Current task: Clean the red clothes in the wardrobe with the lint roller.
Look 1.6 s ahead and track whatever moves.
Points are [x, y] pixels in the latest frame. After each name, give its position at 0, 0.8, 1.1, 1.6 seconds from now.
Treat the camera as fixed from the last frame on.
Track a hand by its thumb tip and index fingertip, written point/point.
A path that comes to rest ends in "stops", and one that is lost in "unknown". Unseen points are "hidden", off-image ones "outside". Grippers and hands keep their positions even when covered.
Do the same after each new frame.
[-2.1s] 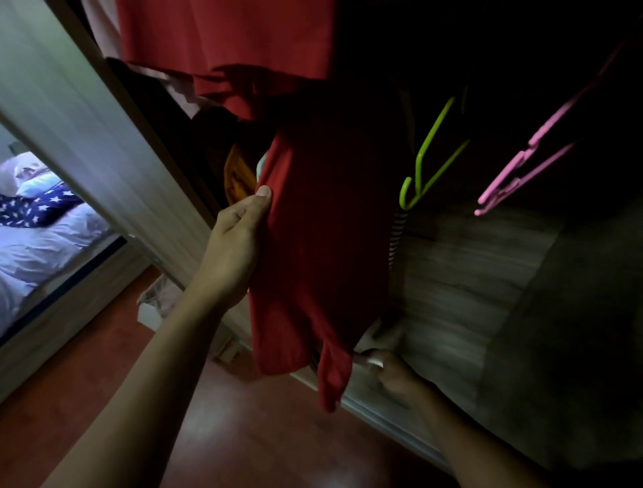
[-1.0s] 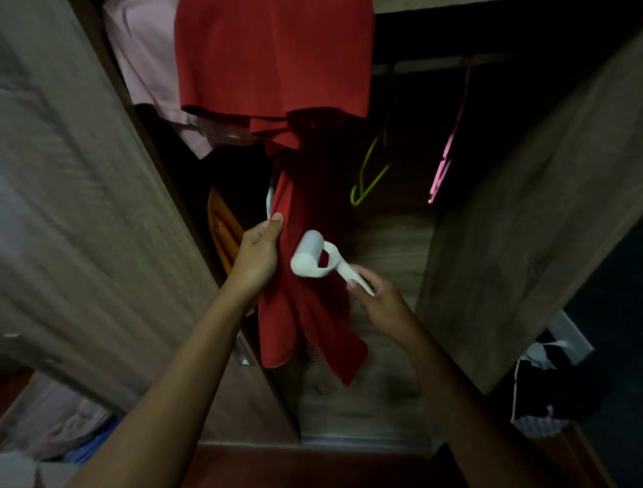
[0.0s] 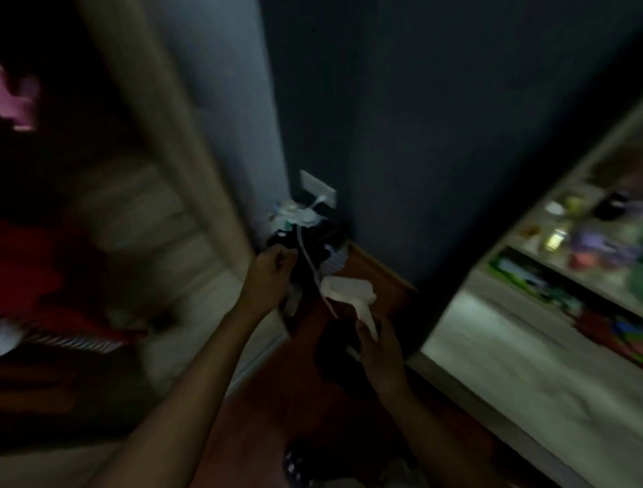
white lint roller: [352, 298] [575, 340] [566, 337] [569, 337]
left hand: [289, 254]/[285, 273] [515, 337]/[505, 312] [516, 343]/[506, 309] [512, 338]/[501, 309]
right hand: [358, 321]/[361, 316] [563, 352]/[572, 355] [547, 353]/[559, 355] [549, 359]/[564, 357]

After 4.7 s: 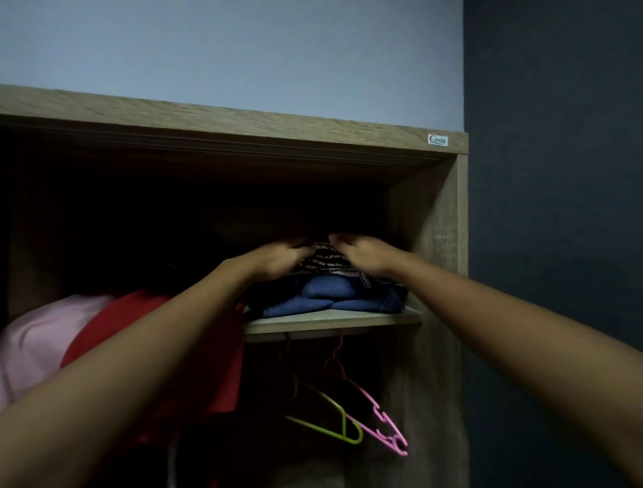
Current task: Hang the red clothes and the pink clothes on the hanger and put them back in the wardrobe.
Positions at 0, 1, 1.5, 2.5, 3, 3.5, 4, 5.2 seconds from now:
black and white patterned garment: [325, 261] [342, 264] stops
red polo shirt with white trim: [191, 367] [167, 341] [206, 389] [216, 418] [214, 421] [209, 475] [203, 483] outside
left hand: [314, 247]/[310, 247] [201, 246]/[206, 240] [160, 270]/[156, 279] [175, 356]/[174, 323] [135, 321]/[134, 272] [152, 330]/[157, 341] [126, 418]/[155, 355] [104, 434]/[84, 470]
right hand: [329, 237]/[334, 243] [250, 242]/[256, 260] [214, 274]/[215, 273] [204, 292]/[213, 298] [232, 308]/[218, 291] [237, 322]/[231, 318] [234, 309]/[229, 300] [226, 455]/[227, 471]

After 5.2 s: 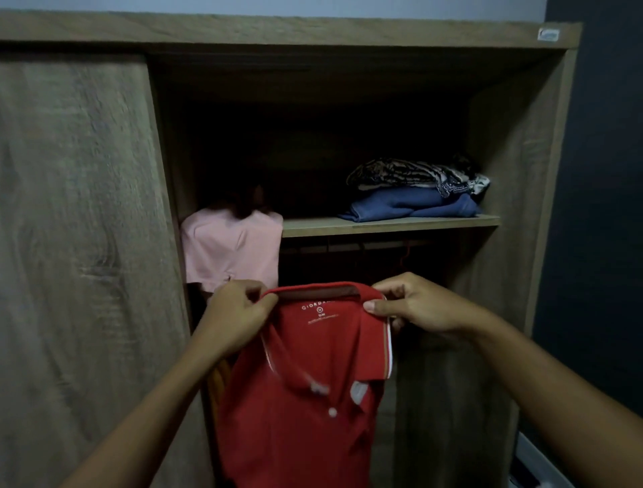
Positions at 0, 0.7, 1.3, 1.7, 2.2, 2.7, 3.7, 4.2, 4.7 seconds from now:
red polo shirt with white trim: [306, 392] [328, 390] [339, 383] [351, 395] [396, 443] outside outside outside outside
green plastic hanger: [423, 304] [423, 304] [395, 282] [423, 300] [585, 400] hidden hidden hidden hidden
left hand: [274, 293]/[268, 313] [322, 285]/[315, 305] [312, 298]/[315, 315] [336, 301]/[334, 320] [382, 302]/[380, 326] [522, 327]/[514, 333] [548, 330]/[589, 341] [554, 310]/[599, 315] [608, 309]/outside
right hand: [363, 304]/[363, 316] [389, 305]/[389, 305] [387, 287]/[394, 288] [418, 319]/[427, 324] [519, 384]/[523, 393] outside outside outside outside

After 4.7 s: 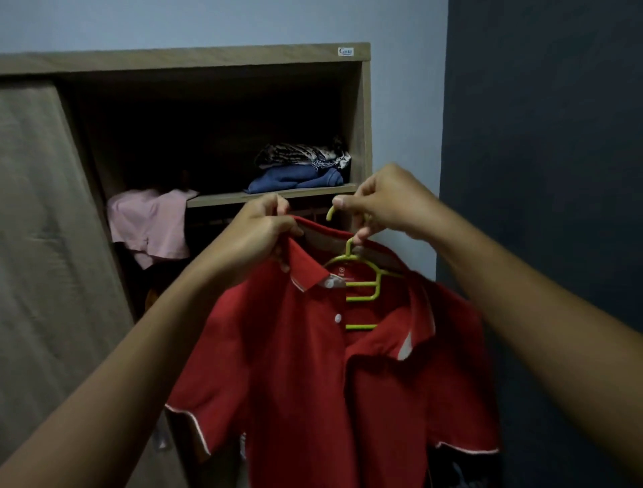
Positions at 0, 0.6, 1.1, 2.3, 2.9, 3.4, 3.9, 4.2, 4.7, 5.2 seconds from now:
red polo shirt with white trim: [342, 372] [347, 371] [323, 378] [275, 330] [287, 331] [284, 326] stops
green plastic hanger: [354, 279] [335, 246] [307, 259] [268, 223] [262, 224] hidden hidden hidden hidden hidden
pink polo shirt: [150, 223] [150, 223] [150, 223] [150, 223] [150, 223] [153, 232] [187, 252] [205, 270] [190, 259] [195, 273]
left hand: [296, 230]/[284, 216] [292, 242]/[283, 251] [260, 256]/[243, 275] [240, 273]/[228, 273] [240, 247]/[237, 240] [182, 192]/[175, 200] [206, 238]/[198, 243] [201, 225]/[202, 226] [183, 197]/[190, 214] [196, 228]/[208, 219]
right hand: [333, 195]/[351, 214] [309, 149]/[325, 172] [354, 239]/[373, 263] [272, 244]/[275, 255] [267, 242]/[275, 256] [199, 205]/[214, 220] [175, 173]/[207, 158] [192, 189]/[199, 189] [203, 230]/[187, 224] [262, 190]/[257, 190]

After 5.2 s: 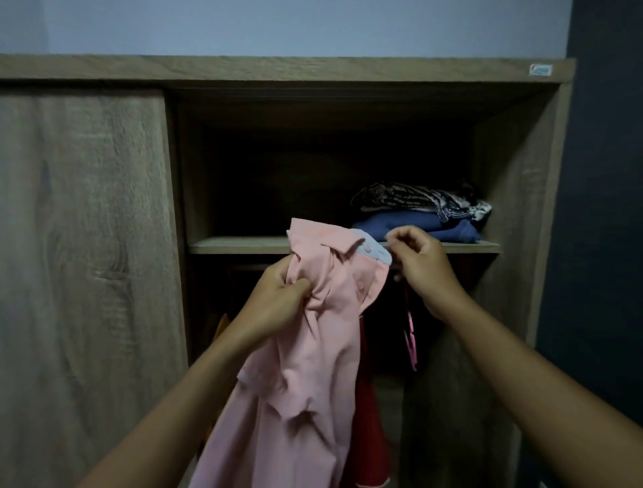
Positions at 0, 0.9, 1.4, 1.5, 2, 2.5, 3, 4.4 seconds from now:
pink polo shirt: [301, 357] [458, 478] outside outside [467, 476] [369, 420] [353, 408] outside
pink plastic hanger: [411, 332] [411, 332] [411, 332] [411, 332] [411, 332] [411, 332] [399, 317] hidden
left hand: [302, 286]/[320, 275] [415, 361]/[413, 333] [544, 370]/[500, 349] [551, 363]/[503, 325] [434, 324]/[426, 340] [373, 312]/[361, 326] [350, 315]/[343, 328] [497, 335]/[494, 367]
right hand: [390, 240]/[386, 240] [511, 304]/[511, 308] [523, 326]/[521, 327] [521, 320]/[521, 322] [455, 325]/[456, 322] [414, 311]/[424, 329] [388, 323]/[390, 315] outside

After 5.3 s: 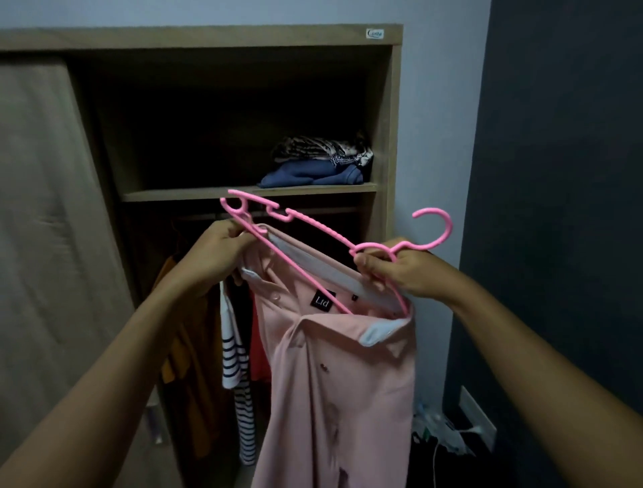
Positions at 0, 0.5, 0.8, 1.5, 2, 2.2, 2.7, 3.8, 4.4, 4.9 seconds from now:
pink polo shirt: [337, 372] [334, 374] [329, 372] [342, 372] [349, 376] [337, 377] [337, 390] [366, 368] [334, 324] [333, 305]
pink plastic hanger: [347, 262] [343, 287] [338, 286] [335, 270] [346, 274] [343, 269] [320, 275] [338, 248] [329, 224] [330, 215]
left hand: [265, 229]/[276, 236] [275, 229]/[262, 253] [273, 235]/[271, 263] [306, 258]/[297, 261] [299, 250]/[294, 270] [302, 238]/[300, 255] [290, 258]/[261, 301] [300, 268]/[299, 275] [315, 263]/[312, 267] [303, 263]/[299, 251]
right hand: [356, 254]/[366, 278] [342, 285]/[341, 277] [351, 224]/[357, 235] [314, 212]/[320, 218] [327, 218]/[326, 219] [325, 202]/[326, 205] [364, 273]/[385, 294] [355, 279]/[355, 289] [339, 254]/[340, 265] [335, 245]/[339, 253]

